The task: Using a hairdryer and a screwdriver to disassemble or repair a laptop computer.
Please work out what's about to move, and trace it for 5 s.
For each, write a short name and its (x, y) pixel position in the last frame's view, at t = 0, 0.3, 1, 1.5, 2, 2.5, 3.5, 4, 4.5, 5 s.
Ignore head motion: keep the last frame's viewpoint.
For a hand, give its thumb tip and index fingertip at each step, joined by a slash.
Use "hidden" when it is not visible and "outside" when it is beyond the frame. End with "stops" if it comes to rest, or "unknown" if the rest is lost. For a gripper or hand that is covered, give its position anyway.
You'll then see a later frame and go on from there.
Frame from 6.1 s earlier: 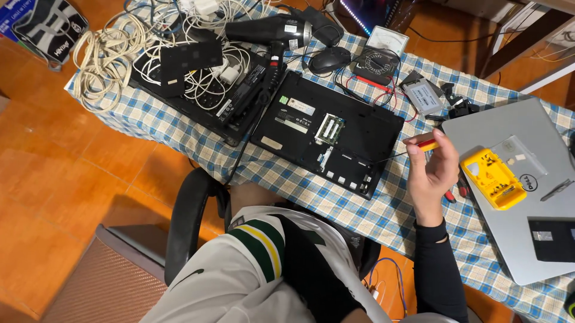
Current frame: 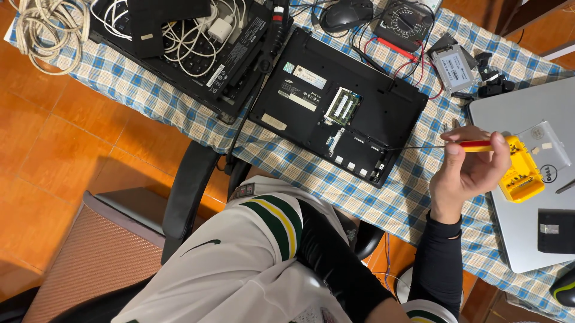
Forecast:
yellow and red screwdriver: (447, 147) (446, 148) (440, 147) (440, 144) (441, 146) (433, 150) (445, 145) (436, 143) (446, 146) (443, 144)
left hand: outside outside (402, 309)/(411, 305) (331, 127)/(335, 119) (330, 125)/(334, 112) (329, 123)/(330, 111) (330, 123)/(325, 102) (329, 122)/(328, 102) (332, 131)/(322, 122) (327, 126)/(328, 119)
right hand: (452, 144)/(491, 136) (452, 144)/(493, 137) (434, 142)/(480, 132) (446, 145)/(478, 126) (445, 143)/(479, 130) (426, 146)/(461, 136) (447, 146)/(480, 127) (439, 142)/(474, 125) (445, 144)/(484, 128) (449, 145)/(484, 124)

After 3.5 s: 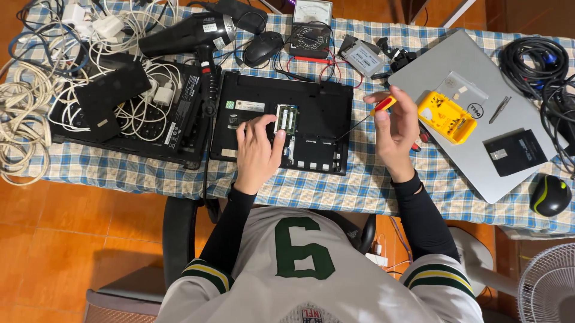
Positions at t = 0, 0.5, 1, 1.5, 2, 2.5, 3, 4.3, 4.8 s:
yellow and red screwdriver: (373, 113) (368, 115) (377, 114) (374, 113) (373, 113) (373, 115) (360, 121) (370, 117) (368, 117)
left hand: (282, 133)/(272, 118) (281, 133)/(274, 118) (289, 139)/(277, 135) (282, 137)/(282, 130) stops
right hand: (376, 113)/(390, 89) (370, 113)/(387, 90) (376, 113)/(396, 89) (379, 112)/(395, 86) (379, 112)/(396, 86) (379, 114)/(395, 92) (357, 120)/(368, 100) (371, 115)/(383, 99) (370, 116)/(381, 97)

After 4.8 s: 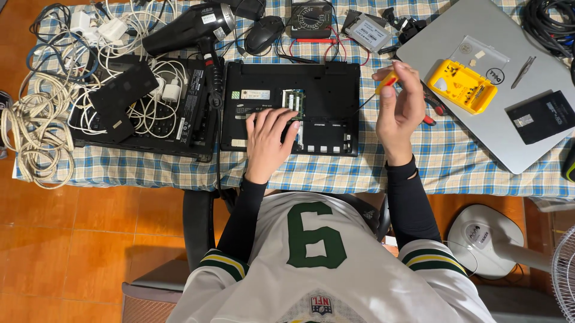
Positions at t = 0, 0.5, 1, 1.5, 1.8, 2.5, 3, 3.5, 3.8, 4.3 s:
right hand: (382, 88)/(393, 66) (379, 89)/(392, 69) (373, 91)/(390, 72) (372, 92)/(390, 73) (374, 91)/(385, 68) (364, 93)/(387, 76) (370, 92)/(393, 77) (371, 92)/(393, 78) (386, 90)/(397, 67) (384, 92)/(397, 68)

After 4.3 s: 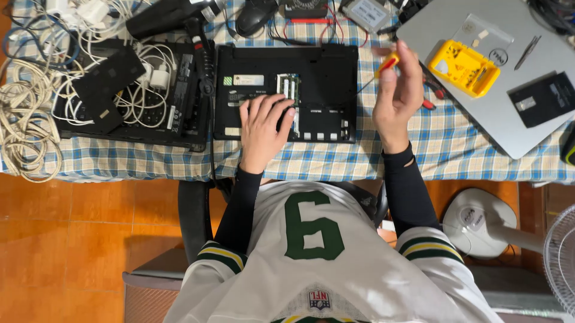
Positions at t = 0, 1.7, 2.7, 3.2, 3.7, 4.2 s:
yellow and red screwdriver: (378, 74) (383, 79) outside outside outside (440, 124)
left hand: (292, 112)/(289, 101) (294, 117)/(292, 108) (297, 116)/(295, 109) (297, 115)/(295, 109) (291, 120)/(288, 110) (289, 124)/(286, 112)
right hand: (382, 71)/(396, 44) (389, 75)/(411, 49) outside outside outside (457, 125)/(468, 123)

